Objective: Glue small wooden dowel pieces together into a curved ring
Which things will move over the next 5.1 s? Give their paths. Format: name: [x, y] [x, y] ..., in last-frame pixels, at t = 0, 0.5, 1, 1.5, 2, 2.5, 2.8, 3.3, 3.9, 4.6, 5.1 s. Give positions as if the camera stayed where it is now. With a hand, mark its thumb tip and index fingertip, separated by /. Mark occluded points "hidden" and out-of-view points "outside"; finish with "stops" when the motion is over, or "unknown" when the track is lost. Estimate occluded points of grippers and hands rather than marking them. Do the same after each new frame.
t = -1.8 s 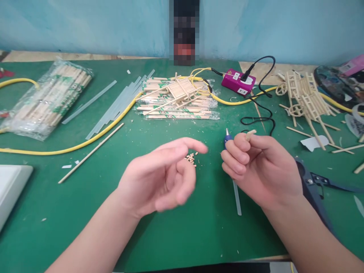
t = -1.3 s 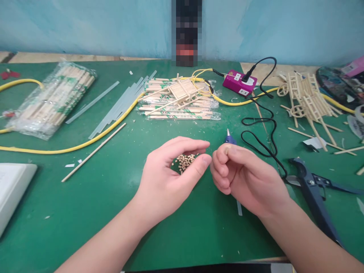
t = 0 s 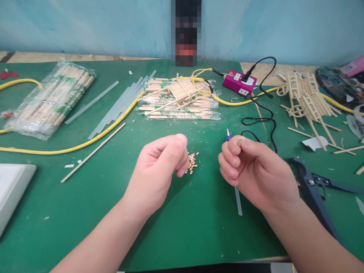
curved arc of glued wooden dowel pieces: [239, 143] [238, 143] [227, 147] [214, 156] [216, 160] [215, 162] [219, 167] [229, 182] [218, 166] stops
left hand: [183, 138]/[170, 171] [134, 112]/[164, 135] [187, 155]/[200, 129] [203, 162]/[209, 155] [207, 162]/[214, 165] [207, 173]/[219, 164] [208, 169]/[218, 170] [215, 181]/[228, 186] [207, 168]/[215, 169] [208, 169]/[215, 169] [209, 174]/[220, 167]
right hand: [238, 138]/[239, 155] [237, 139]/[237, 155] [228, 149]/[230, 159] [219, 153]/[218, 165] [217, 159]/[213, 160] [218, 159]/[218, 163] [225, 159]/[218, 158] [228, 145]/[228, 159] [216, 171]/[216, 164] [219, 169]/[219, 168] [220, 168]/[222, 172]

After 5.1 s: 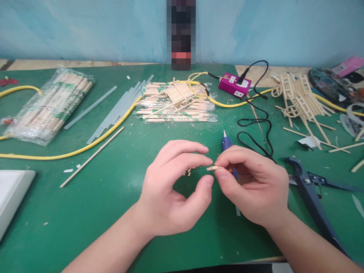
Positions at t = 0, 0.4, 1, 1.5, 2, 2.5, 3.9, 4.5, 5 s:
curved arc of glued wooden dowel pieces: [213, 168] [213, 167] [212, 165] [213, 172] [212, 175] [210, 178] [188, 141] [198, 155] [190, 149]
blue hot glue gun: [227, 143] [227, 143] [227, 143] [227, 143] [227, 143] [227, 143] [251, 144] [276, 166] [268, 169]
left hand: [205, 175]/[214, 169] [202, 168]/[210, 168] [211, 165]/[210, 175] [214, 169]/[215, 185] [210, 170]/[212, 187] [207, 173]/[209, 191] [194, 146]/[196, 146] [201, 157]/[202, 155] [198, 149]/[187, 149]
right hand: [216, 169]/[217, 173] [211, 172]/[211, 169] [213, 168]/[209, 161] [218, 169]/[210, 169] [214, 170]/[206, 170] [212, 172]/[204, 174] [249, 160]/[246, 145] [252, 175]/[239, 171] [243, 177]/[236, 176]

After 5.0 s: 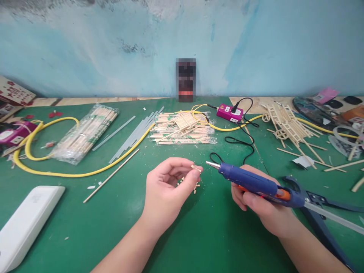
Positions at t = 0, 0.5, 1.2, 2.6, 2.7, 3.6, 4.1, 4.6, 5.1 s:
curved arc of glued wooden dowel pieces: [196, 168] [198, 168] [201, 177] [202, 178] [202, 178] [203, 178] [203, 178] [204, 178] [187, 168]
blue hot glue gun: [259, 184] [257, 189] [257, 194] [253, 194] [252, 194] [252, 194] [251, 194] [250, 194] [251, 181]
left hand: [202, 168]/[194, 168] [203, 171]/[197, 168] [203, 179]/[200, 179] [202, 182]/[204, 181] [202, 182]/[204, 181] [204, 182]/[206, 181] [203, 182]/[205, 183] [204, 183]/[206, 182] [189, 171]/[189, 172]
right hand: [239, 191]/[235, 191] [238, 198]/[232, 193] [241, 202]/[241, 207] [243, 202]/[242, 207] [243, 202]/[242, 207] [242, 203]/[245, 209] [243, 205]/[246, 210] [243, 201]/[245, 208] [239, 183]/[240, 186]

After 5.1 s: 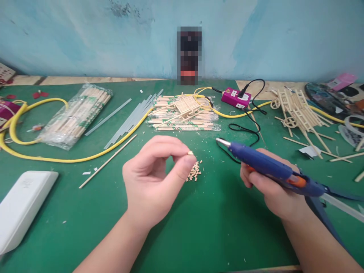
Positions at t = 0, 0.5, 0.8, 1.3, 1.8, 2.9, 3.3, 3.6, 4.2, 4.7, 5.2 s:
curved arc of glued wooden dowel pieces: [191, 153] [175, 138] [178, 140] [186, 140] [214, 167] [218, 171] stops
blue hot glue gun: [273, 168] [240, 165] [228, 161] stops
small wooden dowel piece: hidden hidden hidden hidden [230, 163] [223, 170] stops
left hand: [192, 157]/[194, 157] [179, 140]/[175, 140] [184, 143]/[180, 141] [191, 145]/[187, 143] [211, 170]/[213, 170] [215, 175]/[217, 174] [216, 175]/[218, 175] stops
right hand: [245, 171]/[246, 174] [258, 171]/[246, 153] [219, 174]/[213, 174] [203, 174]/[202, 178] [232, 160]/[226, 168] [224, 171]/[219, 172] [224, 171]/[220, 174] stops

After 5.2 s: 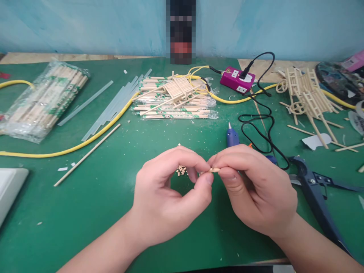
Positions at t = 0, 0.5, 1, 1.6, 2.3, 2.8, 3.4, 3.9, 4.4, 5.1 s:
curved arc of glued wooden dowel pieces: [212, 171] [212, 170] [212, 170] [212, 170] [212, 169] [212, 169] [211, 171] [211, 172] [217, 156] [213, 164]
left hand: [206, 175]/[210, 177] [206, 176]/[211, 176] [206, 175]/[213, 178] [206, 177]/[213, 178] [206, 175]/[212, 175] [205, 175]/[211, 174] [207, 178]/[212, 168] [211, 181]/[216, 176] [176, 137]/[186, 145] [209, 166]/[209, 179]
right hand: [217, 170]/[213, 174] [218, 169]/[214, 174] [218, 171]/[213, 175] [218, 171]/[212, 174] [218, 170]/[212, 173] [218, 170]/[211, 171] [220, 171]/[215, 173] [220, 173]/[215, 175] [226, 154]/[222, 158] [218, 163]/[217, 172]

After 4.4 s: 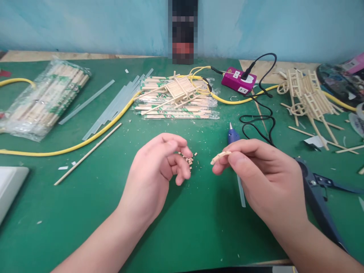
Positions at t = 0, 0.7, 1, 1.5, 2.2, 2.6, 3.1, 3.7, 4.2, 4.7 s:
curved arc of glued wooden dowel pieces: [220, 156] [215, 164] [216, 165] [216, 167] [216, 167] [216, 170] [216, 170] [206, 151] [211, 160] [212, 164]
left hand: [178, 137]/[188, 145] [211, 166]/[212, 180] [212, 166]/[211, 179] [212, 167]/[211, 181] [211, 167]/[210, 183] [212, 170]/[211, 185] [208, 172]/[210, 185] [207, 153]/[211, 165] [216, 161]/[213, 176] [221, 163]/[214, 178]
right hand: [228, 154]/[225, 159] [220, 164]/[219, 173] [219, 165]/[219, 173] [220, 168]/[220, 173] [223, 168]/[219, 168] [218, 174]/[217, 174] [220, 175]/[218, 173] [217, 166]/[214, 164] [219, 160]/[214, 150] [219, 164]/[213, 159]

